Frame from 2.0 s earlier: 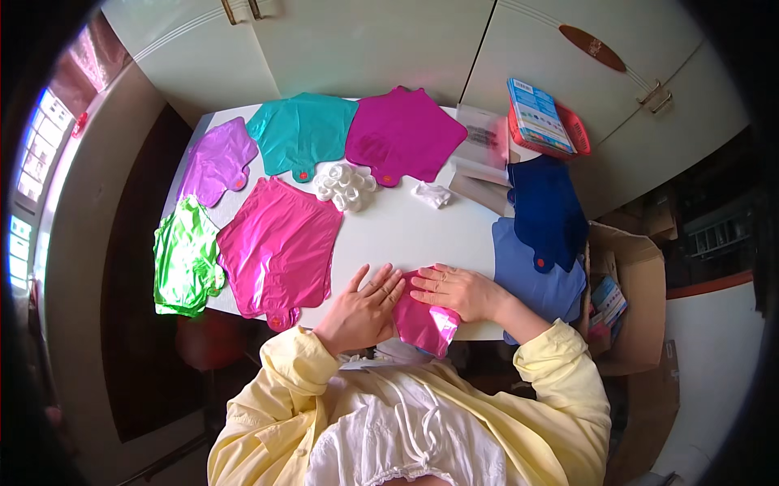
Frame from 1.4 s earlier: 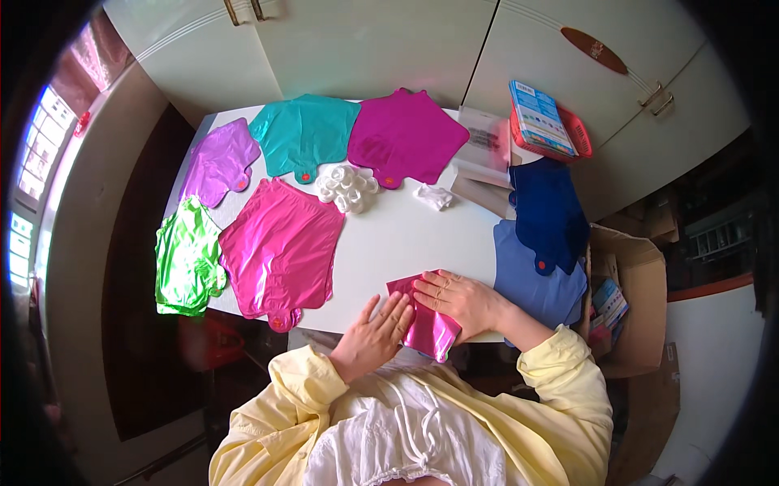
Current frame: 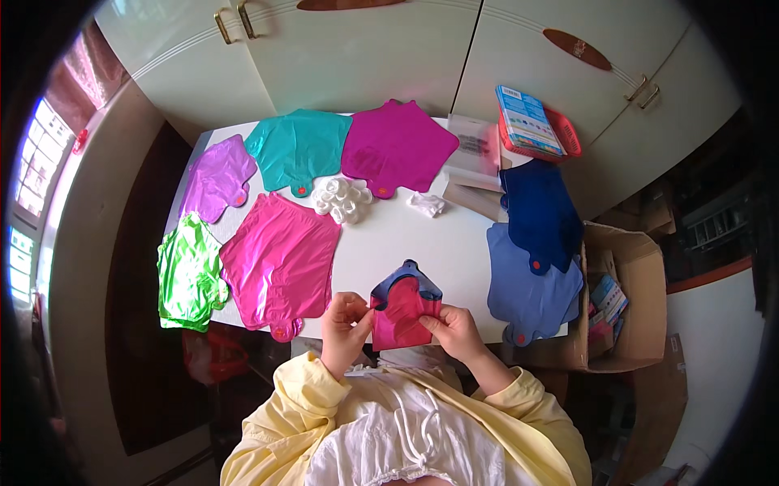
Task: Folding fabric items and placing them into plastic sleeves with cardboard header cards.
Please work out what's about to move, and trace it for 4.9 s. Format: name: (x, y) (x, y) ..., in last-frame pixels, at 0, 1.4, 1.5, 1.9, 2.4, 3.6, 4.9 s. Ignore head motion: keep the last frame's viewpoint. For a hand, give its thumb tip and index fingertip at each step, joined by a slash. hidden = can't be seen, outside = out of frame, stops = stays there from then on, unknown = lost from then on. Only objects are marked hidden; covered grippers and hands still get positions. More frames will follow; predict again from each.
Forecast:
left hand: (371, 309)/(370, 309) (372, 310)/(367, 298) (372, 310)/(367, 298) (375, 309)/(371, 300) (392, 297)/(389, 290) (385, 284)/(390, 276) (385, 315)/(395, 298)
right hand: (420, 317)/(415, 314) (425, 313)/(422, 304) (419, 312)/(419, 306) (428, 308)/(432, 294) (436, 291)/(441, 299) (438, 275)/(438, 271) (426, 294)/(421, 284)

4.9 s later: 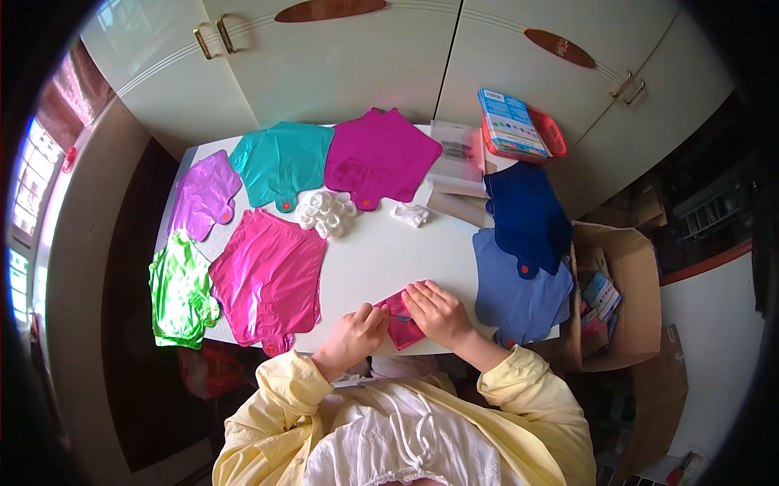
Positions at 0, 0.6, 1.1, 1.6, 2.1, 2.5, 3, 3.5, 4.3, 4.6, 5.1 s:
left hand: (375, 326)/(384, 309) (408, 342)/(400, 301) unknown
right hand: (415, 303)/(410, 293) (423, 297)/(418, 286) (428, 291)/(423, 283) (403, 323)/(406, 287) (410, 316)/(420, 273) (406, 320)/(401, 289) (408, 321)/(397, 299) (406, 322)/(397, 297) (405, 323)/(398, 295) (406, 333)/(403, 304) (407, 334)/(403, 305)

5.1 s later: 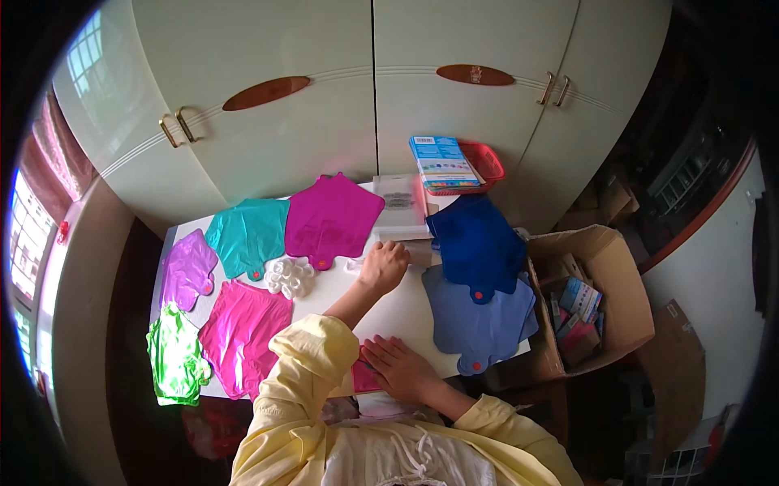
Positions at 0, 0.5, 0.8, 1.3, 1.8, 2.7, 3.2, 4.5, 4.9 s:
folded pink and blue foil bundle: (370, 368) (370, 367) (369, 368) (370, 368) (370, 368) (371, 367) (371, 367) (398, 391) (390, 349)
cardboard header card: (414, 253) (414, 253) (414, 253) (412, 247) (409, 248) (410, 234) (409, 227) (334, 347) (342, 370)
clear plastic sleeve: (399, 204) (399, 204) (399, 204) (399, 204) (399, 204) (400, 201) (404, 201) (379, 302) (379, 302)
left hand: (404, 263)/(401, 262) (398, 236)/(405, 232) (401, 241)/(414, 235) (399, 237)/(416, 235) (408, 241)/(410, 241) (406, 232)/(408, 231) (414, 231)/(412, 227) (301, 387)/(306, 379) (322, 419)/(327, 411)
right hand: (376, 374)/(367, 349) (375, 374)/(366, 348) (373, 375)/(367, 348) (376, 375)/(367, 348) (375, 375)/(367, 348) (375, 375)/(367, 347) (375, 374)/(368, 348) (410, 397)/(396, 382) (395, 349)/(390, 336)

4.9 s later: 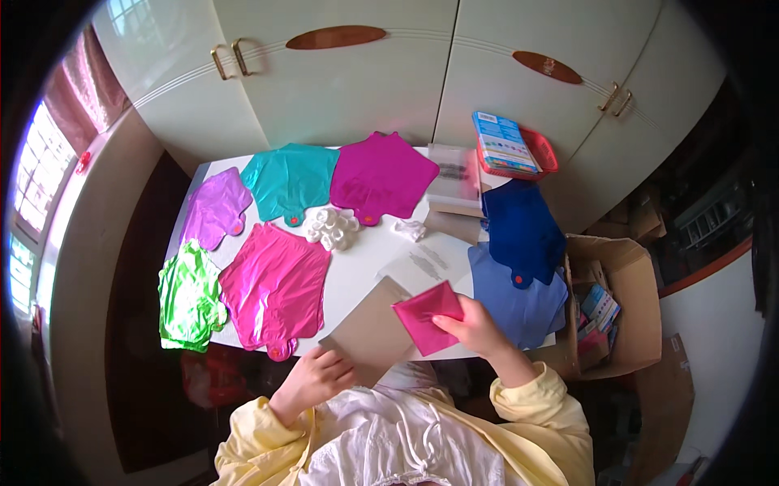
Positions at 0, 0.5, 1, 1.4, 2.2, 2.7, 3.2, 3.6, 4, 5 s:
folded pink and blue foil bundle: (430, 318) (370, 333) (375, 329) (377, 331) (371, 331) (373, 331) (375, 330) (374, 342) (371, 337) (353, 346)
cardboard header card: (371, 333) (389, 314) (393, 312) (391, 314) (388, 316) (388, 316) (388, 316) (384, 327) (376, 327) (359, 334)
clear plastic sleeve: (427, 267) (427, 267) (427, 267) (427, 267) (427, 267) (427, 267) (427, 267) (427, 267) (421, 274) (417, 283)
left hand: (343, 382)/(351, 374) (358, 368)/(354, 357) (363, 372)/(374, 354) (363, 372)/(375, 354) (363, 368)/(380, 345) (365, 380)/(377, 348) (368, 378)/(374, 340) (363, 367)/(372, 351) (354, 362)/(359, 350) (338, 370)/(343, 359)
right hand: (435, 319)/(432, 305) (372, 329)/(380, 305) (374, 328)/(386, 308) (378, 329)/(360, 304) (378, 337)/(361, 311) (380, 345)/(360, 310) (385, 357)/(361, 309) (380, 356)/(358, 316) (403, 309)/(409, 284) (412, 313)/(413, 310)

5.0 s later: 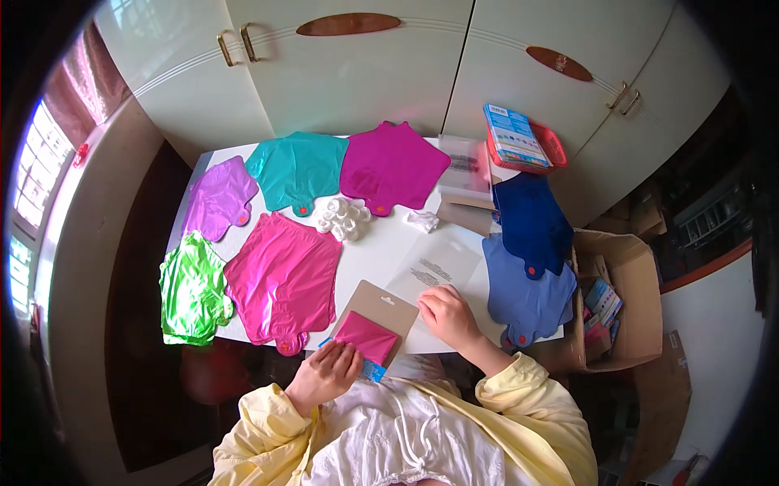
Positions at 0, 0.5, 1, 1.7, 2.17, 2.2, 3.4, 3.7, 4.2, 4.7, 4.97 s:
folded pink and blue foil bundle: (365, 339) (366, 343) (365, 346) (374, 343) (385, 311) (386, 308) (401, 290) stops
cardboard header card: (371, 327) (372, 330) (371, 335) (378, 330) (396, 299) (397, 297) (401, 272) (394, 274) (392, 274) (396, 272) (397, 271)
clear plastic sleeve: (431, 275) (429, 279) (425, 281) (409, 279) (405, 280) (405, 280) (399, 256) (389, 259) stops
left hand: (350, 364)/(355, 353) (348, 369)/(355, 357) (349, 372)/(354, 362) (358, 371)/(365, 358) (377, 345)/(382, 329) (378, 342)/(383, 327) (368, 316)/(363, 305) (368, 316)/(374, 316) stops
right hand: (424, 305)/(425, 303) (415, 320)/(417, 300) (425, 313)/(425, 313) (402, 314)/(403, 315) (403, 316)/(403, 315) (403, 315)/(403, 314) (427, 319)/(414, 314) (425, 318)/(414, 316) (427, 311)/(422, 318) stops

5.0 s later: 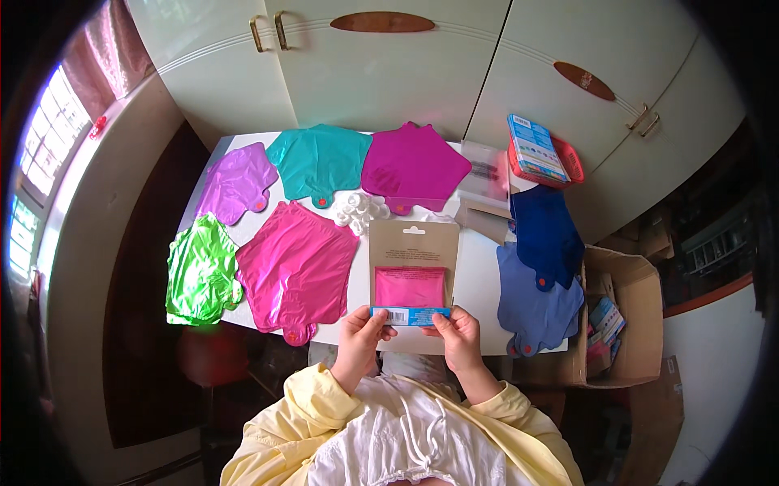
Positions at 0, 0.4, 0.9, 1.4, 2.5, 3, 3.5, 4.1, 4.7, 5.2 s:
folded pink and blue foil bundle: (409, 288) (411, 284) (411, 288) (411, 284) (400, 304) (395, 321) (394, 322) (396, 323) (395, 338) (393, 328)
cardboard header card: (413, 270) (413, 267) (415, 268) (415, 266) (413, 286) (409, 309) (407, 308) (407, 309) (411, 329) (408, 316)
clear plastic sleeve: (413, 255) (413, 257) (414, 261) (415, 264) (411, 289) (406, 311) (405, 310) (403, 312) (408, 331) (404, 319)
left hand: (382, 311)/(385, 316) (381, 308)/(386, 311) (381, 304)/(385, 309) (387, 311)/(387, 315) (378, 326)/(380, 325) (367, 340)/(368, 336) (367, 341)/(367, 335) (367, 345)/(369, 337) (363, 351)/(366, 345) (364, 340)/(366, 336)
right hand: (436, 313)/(431, 315) (437, 313)/(431, 313) (436, 316)/(433, 313) (438, 316)/(436, 317) (473, 295)/(455, 287) (458, 287)/(453, 286) (452, 291)/(449, 284) (453, 283)/(450, 279) (464, 317)/(462, 317) (457, 298)/(445, 298)

